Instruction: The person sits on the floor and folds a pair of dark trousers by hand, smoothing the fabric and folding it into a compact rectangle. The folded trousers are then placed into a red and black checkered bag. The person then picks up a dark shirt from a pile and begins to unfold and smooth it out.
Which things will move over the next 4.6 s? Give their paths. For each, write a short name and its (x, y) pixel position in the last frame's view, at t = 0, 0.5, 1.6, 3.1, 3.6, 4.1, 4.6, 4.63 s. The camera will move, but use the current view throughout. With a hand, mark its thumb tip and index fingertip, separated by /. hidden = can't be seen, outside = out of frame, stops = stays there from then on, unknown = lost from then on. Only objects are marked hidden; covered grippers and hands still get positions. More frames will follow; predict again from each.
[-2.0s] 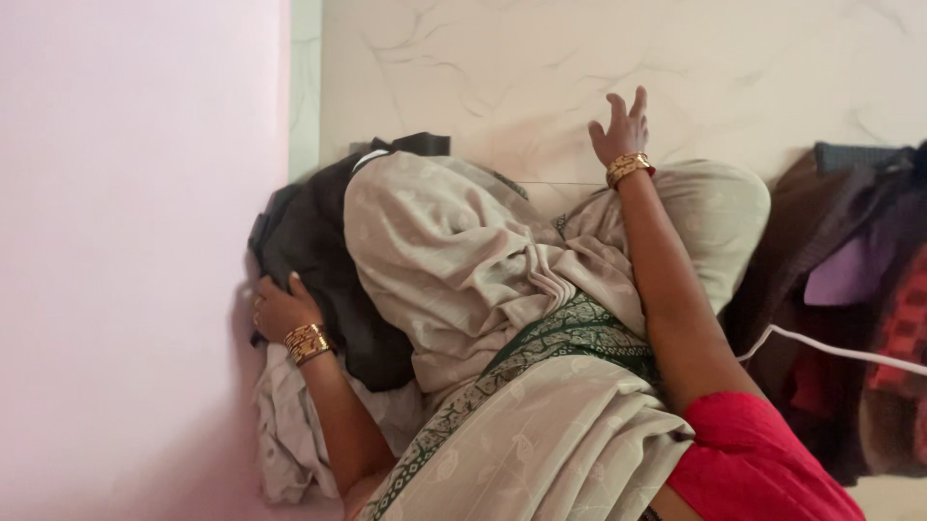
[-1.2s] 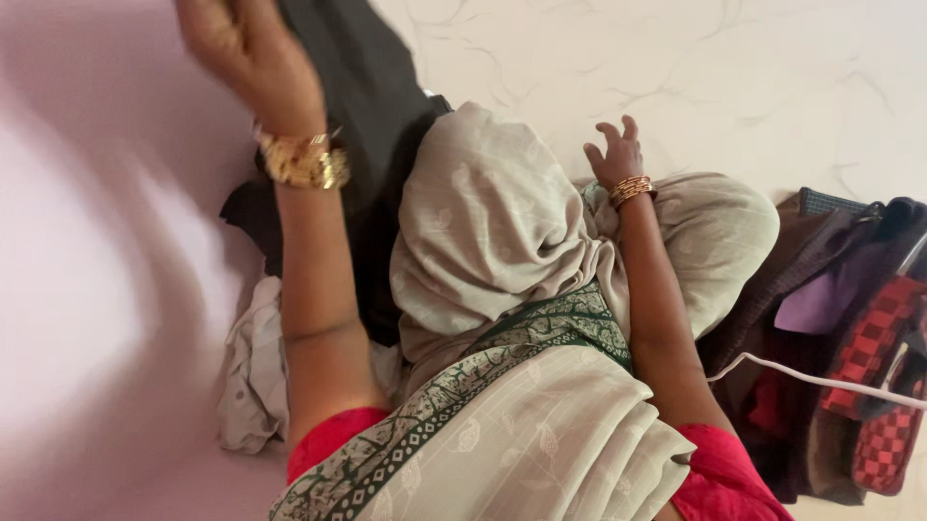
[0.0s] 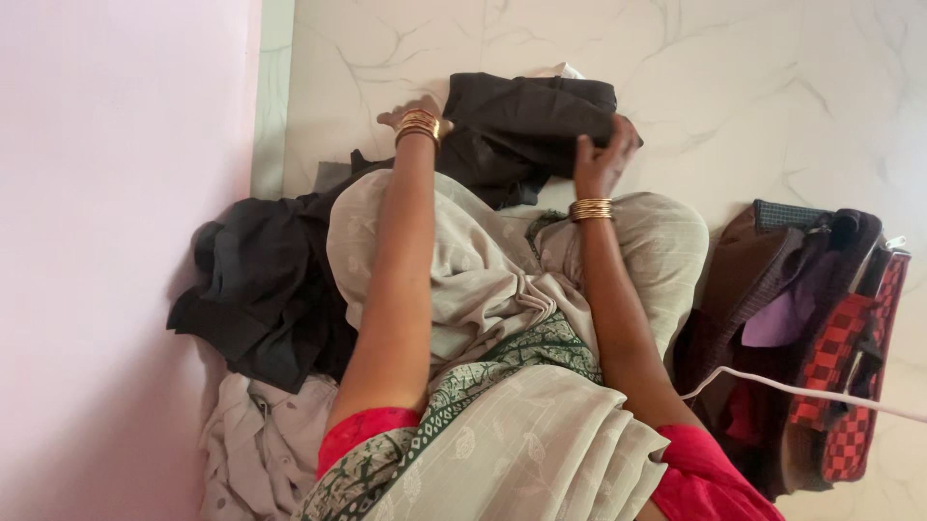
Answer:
dark trousers: (514, 130) (525, 120) (591, 168) (572, 150) (594, 152) (661, 160) (612, 158) (612, 158)
left hand: (452, 123)/(429, 109) (484, 91)/(469, 84) (509, 171)/(515, 154) (349, 17)/(339, 3) (258, 40)/(259, 14) (386, 17)/outside (479, 139)/(471, 85) (478, 162)/(475, 107)
right hand: (584, 136)/(619, 114) (628, 117)/(623, 121) (808, 145)/(804, 130) (684, 182)/(698, 156) (738, 168)/(749, 144) (859, 200)/(894, 197) (799, 164)/(818, 161) (800, 166)/(820, 161)

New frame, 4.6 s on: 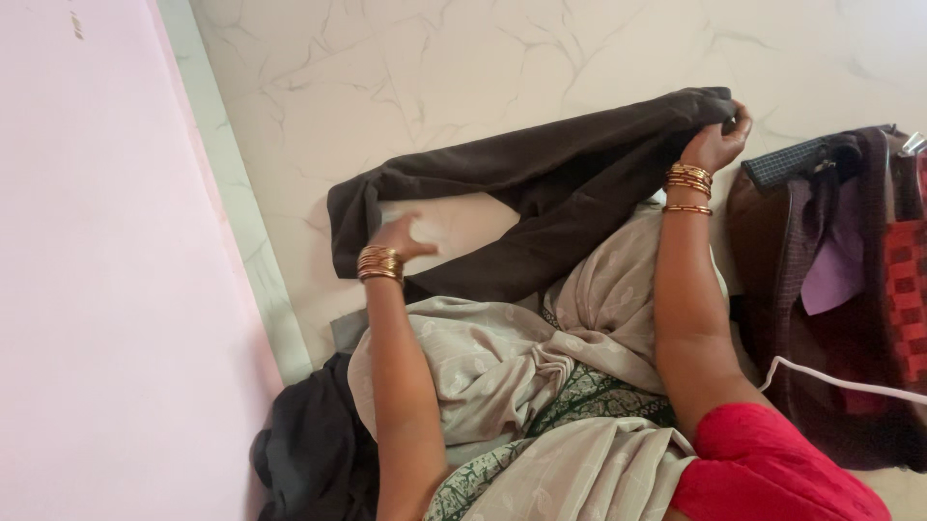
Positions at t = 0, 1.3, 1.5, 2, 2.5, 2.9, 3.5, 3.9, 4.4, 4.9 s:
dark trousers: (558, 188) (550, 178) (545, 176) (527, 169) (531, 157) (541, 151) (538, 152) (524, 129) (515, 126) (498, 72)
left hand: (438, 253)/(419, 214) (389, 243)/(380, 241) (381, 228)/(374, 228) (313, 198)/(302, 190) (364, 226)/(361, 218) (454, 251)/(443, 251) (334, 187)/(328, 186) (265, 190)/(255, 189) (376, 177)/(361, 176) (207, 97)/(202, 91)
right hand: (718, 111)/(732, 99) (769, 118)/(794, 97) (775, 119)/(802, 101) (749, 102)/(804, 68) (680, 88)/(701, 75) (629, 135)/(671, 93) (652, 124)/(674, 78) (718, 75)/(728, 44) (543, 101)/(559, 66) (535, 33)/outside

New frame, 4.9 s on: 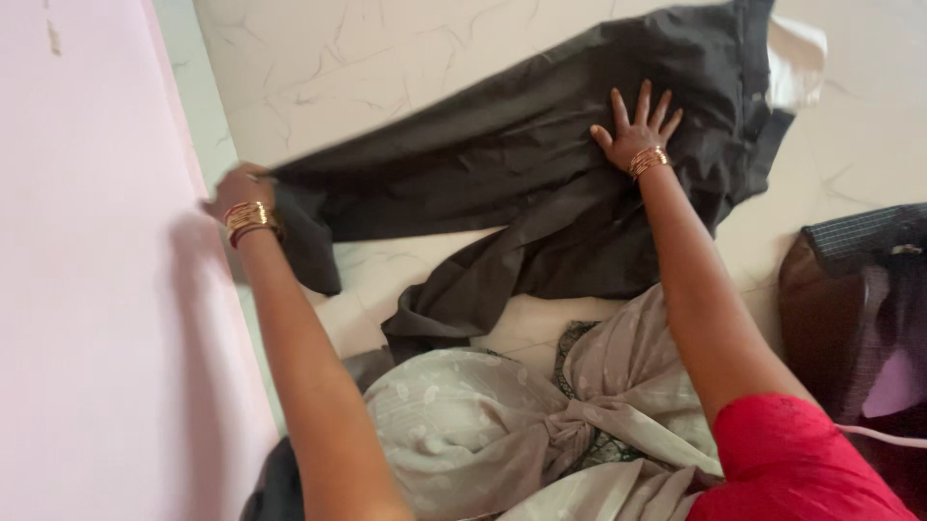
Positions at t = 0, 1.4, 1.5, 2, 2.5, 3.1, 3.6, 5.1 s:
dark trousers: (550, 166) (538, 156) (543, 160) (560, 191) (531, 227) (532, 232) (551, 221) (586, 221)
left hand: (259, 185)/(255, 178) (409, 230)/(376, 198) (427, 258)/(399, 226) (436, 308)/(426, 298) (416, 375)/(408, 362) (382, 346)/(350, 337) (378, 344)/(357, 349) (393, 318)/(360, 297)
right hand: (589, 129)/(614, 90) (593, 101)/(599, 75) (623, 106)/(626, 91) (771, 218)/(763, 217) (755, 224)/(725, 230) (797, 191)/(824, 172) (820, 203)/(878, 208) (665, 208)/(701, 176)

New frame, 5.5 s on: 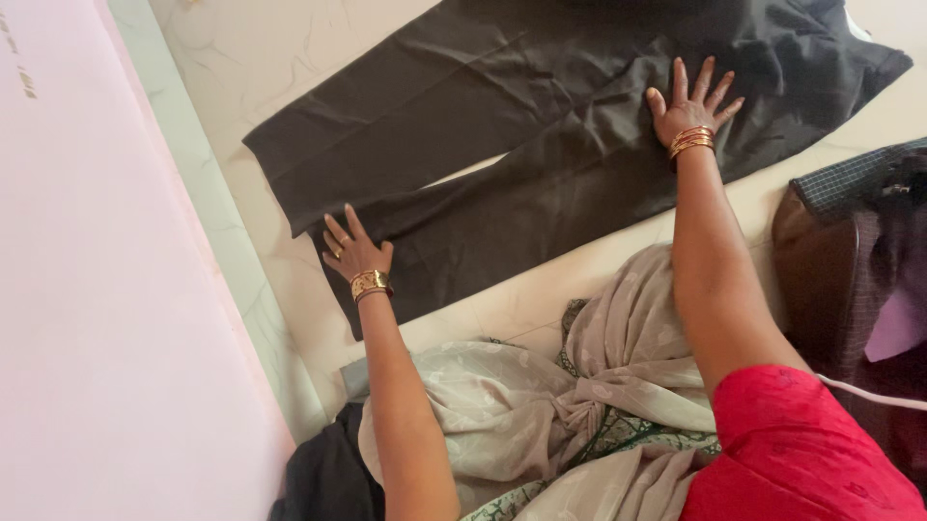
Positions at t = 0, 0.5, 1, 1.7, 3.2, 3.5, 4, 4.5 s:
dark trousers: (558, 130) (544, 134) (541, 141) (530, 162) (533, 167) (538, 167) (561, 159) (557, 161)
left hand: (386, 245)/(346, 206) (351, 253)/(336, 208) (358, 217)/(331, 203) (344, 259)/(339, 238) (307, 267)/(285, 278) (305, 254)/(304, 264) (279, 257)/(274, 261) (309, 278)/(303, 294)
right hand: (648, 90)/(678, 59) (573, 118)/(592, 79) (569, 124)/(587, 84) (573, 140)/(580, 111) (557, 284)/(554, 276) (557, 280)/(554, 276) (554, 289)/(552, 281) (554, 287)/(553, 283)

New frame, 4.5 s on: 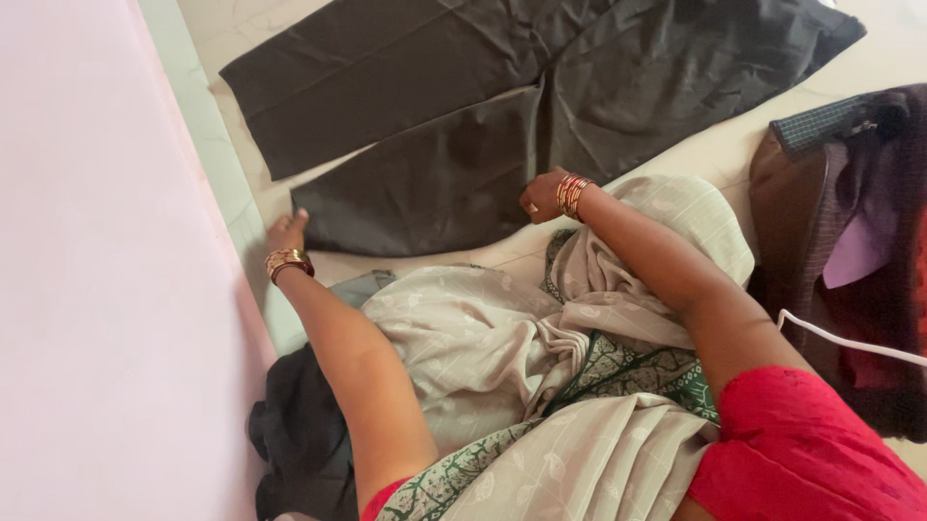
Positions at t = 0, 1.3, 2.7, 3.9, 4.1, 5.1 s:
dark trousers: (543, 94) (487, 86) (508, 70) outside outside outside
left hand: (304, 208)/(298, 226) (291, 190)/(282, 190) (342, 202)/(303, 188) (399, 135)/(369, 120) stops
right hand: (539, 217)/(538, 215) (549, 75)/(541, 70) (524, 110)/(544, 69) (635, 25)/outside outside (548, 49)/(555, 2)

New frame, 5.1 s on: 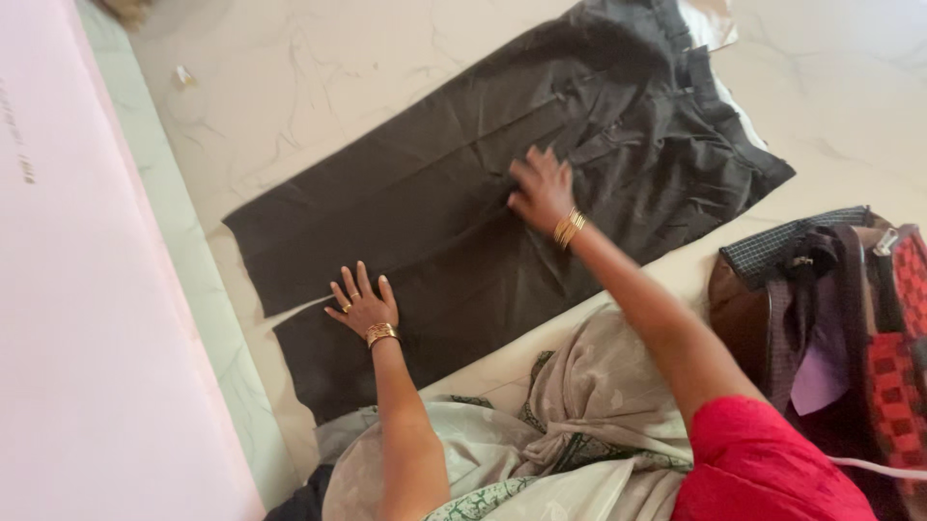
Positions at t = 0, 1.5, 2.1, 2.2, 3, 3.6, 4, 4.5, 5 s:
dark trousers: (507, 203) (454, 384) (454, 384) (454, 384) (476, 348) (514, 322) (502, 298) (480, 283) (439, 169)
left hand: (383, 278)/(360, 264) (512, 399)/(498, 377) (316, 414)/(296, 412) (307, 436)/(291, 442) (320, 426)/(309, 438) (302, 412)/(307, 419) (285, 407)/(289, 413) (257, 403)/(274, 401) (200, 264)/(196, 260)
right hand: (515, 201)/(517, 165) (498, 467)/(512, 459) (594, 277)/(597, 273) (642, 262)/(642, 254) (659, 260)/(666, 256) (672, 251)/(692, 250) (692, 240)/(738, 235) (731, 178)/(774, 156) (584, 76)/(599, 47)

